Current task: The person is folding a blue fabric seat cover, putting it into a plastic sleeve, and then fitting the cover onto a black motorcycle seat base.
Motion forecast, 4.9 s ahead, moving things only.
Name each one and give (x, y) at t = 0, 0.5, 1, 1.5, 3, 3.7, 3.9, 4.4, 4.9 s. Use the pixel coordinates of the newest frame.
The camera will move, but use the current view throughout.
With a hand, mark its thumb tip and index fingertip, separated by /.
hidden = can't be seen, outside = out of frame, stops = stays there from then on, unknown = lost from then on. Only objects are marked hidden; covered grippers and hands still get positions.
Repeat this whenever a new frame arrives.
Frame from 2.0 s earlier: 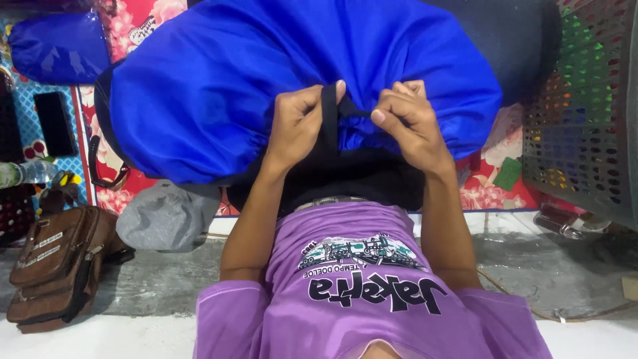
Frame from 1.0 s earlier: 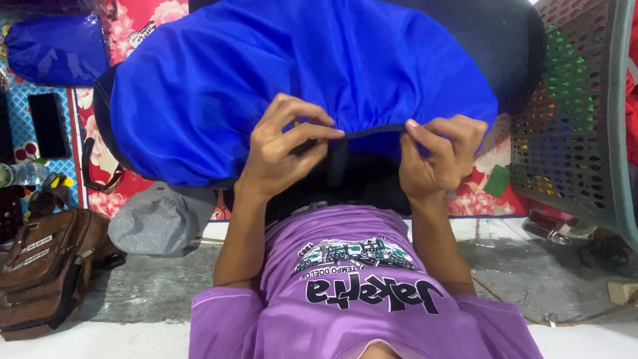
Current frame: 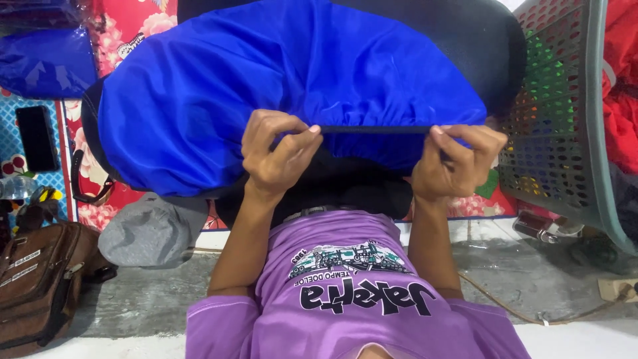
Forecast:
left hand: (319, 114)/(314, 133) (321, 115)/(321, 127) (307, 102)/(311, 116) (335, 127)/(334, 126) (350, 99)/(353, 115) (349, 104)/(344, 121) (341, 100)/(336, 120) (324, 96)/(326, 110) (351, 105)/(351, 105)
right hand: (443, 118)/(435, 127) (431, 115)/(430, 115) (433, 110)/(425, 127) (385, 126)/(386, 122) (419, 122)/(415, 129) (424, 115)/(417, 126) (449, 109)/(444, 120) (477, 111)/(479, 119) (423, 118)/(420, 107)

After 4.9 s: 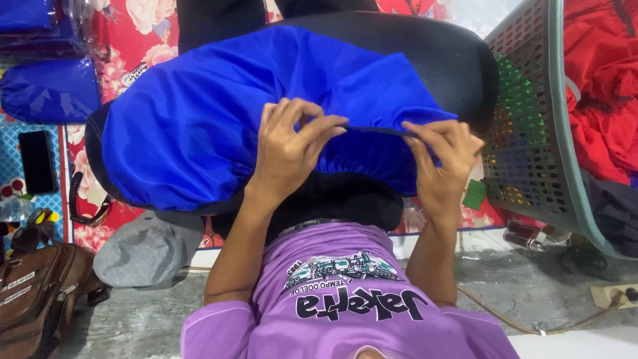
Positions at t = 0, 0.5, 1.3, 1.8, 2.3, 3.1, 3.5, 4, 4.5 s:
left hand: (342, 120)/(342, 120) (335, 119)/(334, 122) (354, 137)/(355, 121) (343, 124)/(346, 134) (347, 123)/(352, 132) (326, 113)/(326, 127) (343, 123)/(345, 130) (350, 118)/(355, 128) (317, 110)/(324, 122)
right hand: (408, 131)/(405, 121) (423, 132)/(415, 142) (426, 140)/(425, 150) (411, 142)/(409, 153) (400, 145)/(404, 159) (434, 130)/(434, 137) (427, 134)/(429, 133) (392, 139)/(404, 138) (436, 123)/(433, 131)

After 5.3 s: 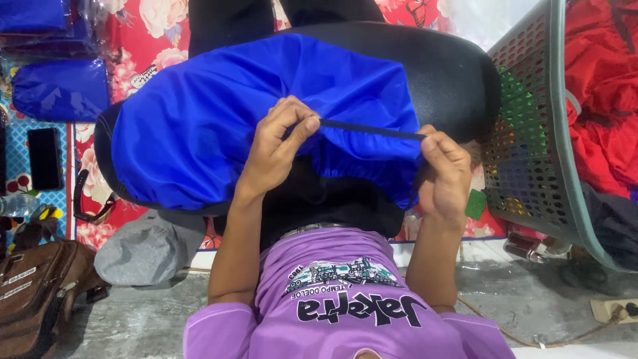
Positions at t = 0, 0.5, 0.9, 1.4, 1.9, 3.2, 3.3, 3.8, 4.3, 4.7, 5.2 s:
blue fabric seat cover with black elastic trim: (267, 118) (264, 116) (260, 119) (244, 122) (240, 121) (249, 124) (250, 125) (244, 125) stops
left hand: (319, 119)/(321, 131) (309, 115)/(315, 131) (313, 101)/(317, 127) (318, 119)/(318, 109) (297, 108)/(294, 116) (295, 130)/(290, 131) (285, 122)/(281, 127) (294, 119)/(305, 126) (305, 126)/(299, 126) (276, 104)/(285, 122) (288, 114)/(289, 126)
right hand: (423, 139)/(415, 152) (400, 141)/(404, 153) (399, 136)/(396, 148) (364, 128)/(364, 131) (375, 122)/(377, 127) (386, 135)/(397, 150) (395, 132)/(402, 156) (345, 141)/(354, 148) (358, 132)/(352, 147) (345, 137)/(338, 148) (349, 131)/(347, 142)

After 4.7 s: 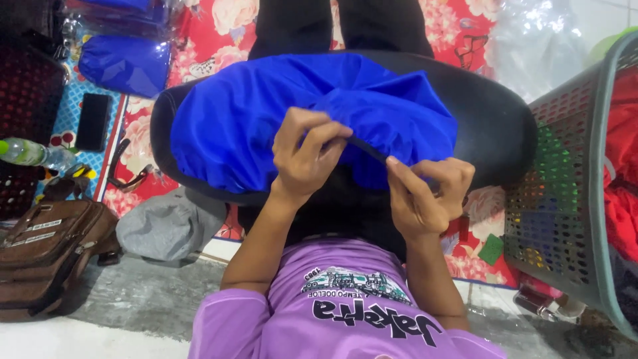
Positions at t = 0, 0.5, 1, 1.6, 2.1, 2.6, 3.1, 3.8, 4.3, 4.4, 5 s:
blue fabric seat cover with black elastic trim: (311, 118) (310, 119) (319, 121) (303, 124) (308, 121) (318, 123) (328, 118) (340, 127) stops
left hand: (342, 111)/(348, 128) (354, 121)/(354, 132) (335, 108)/(333, 119) (361, 140)/(357, 141) (344, 120)/(359, 130) (385, 150)/(384, 165) (350, 126)/(349, 143) (350, 135)/(350, 132) (350, 134)/(348, 140) (361, 144)/(359, 141) (378, 158)/(388, 153)
right hand: (396, 153)/(389, 161) (400, 149)/(398, 158) (463, 139)/(462, 141) (415, 155)/(412, 158) (418, 153)/(423, 156) (421, 159)/(415, 169) (459, 155)/(455, 163) (436, 150)/(441, 142) (432, 159)/(421, 168) (413, 162)/(412, 162) (403, 158)/(410, 168)

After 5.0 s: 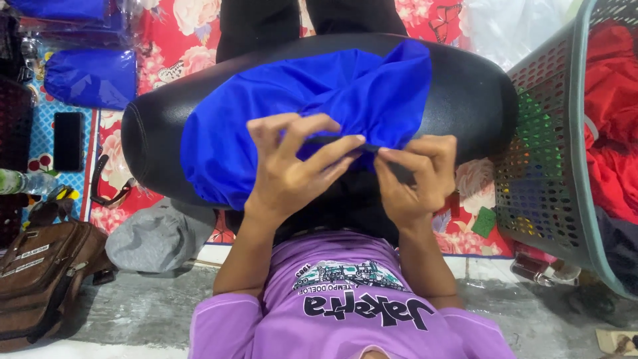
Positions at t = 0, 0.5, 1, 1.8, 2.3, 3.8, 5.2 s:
blue fabric seat cover with black elastic trim: (307, 116) (298, 112) (303, 106) (350, 121) (334, 148) (324, 134) (328, 133)
left hand: (349, 143)/(356, 137) (314, 111)/(312, 116) (300, 108)/(306, 116) (279, 141)/(271, 153) (275, 118)/(280, 138) (331, 133)/(325, 130) (303, 127)/(297, 122)
right hand: (377, 140)/(385, 150) (360, 160)/(363, 152) (344, 150)/(344, 147) (468, 131)/(471, 129) (377, 121)/(376, 133) (356, 136)/(354, 145) (387, 148)/(398, 111)

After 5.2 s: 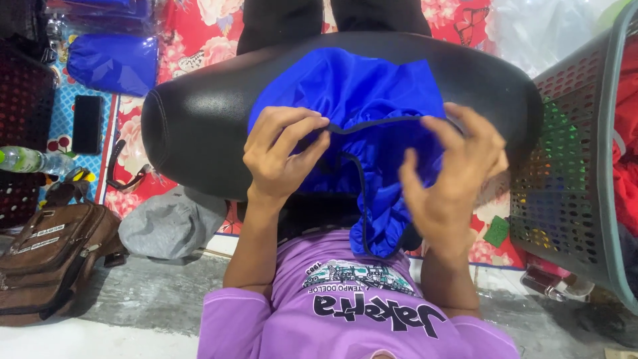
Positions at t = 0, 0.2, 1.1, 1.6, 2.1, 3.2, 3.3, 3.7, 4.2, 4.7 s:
left hand: (325, 127)/(322, 121) (327, 129)/(325, 126) (332, 127)/(331, 128) (318, 120)/(317, 125) (288, 105)/(304, 108) (317, 109)/(323, 119) (311, 106)/(318, 114) (302, 120)/(301, 129) (295, 112)/(293, 119) (313, 126)/(315, 140)
right hand: (409, 153)/(425, 117) (385, 138)/(389, 115) (388, 148)/(390, 142) (408, 139)/(404, 150) (406, 134)/(411, 143) (378, 155)/(375, 163) (382, 155)/(381, 165) (453, 146)/(449, 165) (445, 143)/(446, 159) (419, 147)/(413, 168)

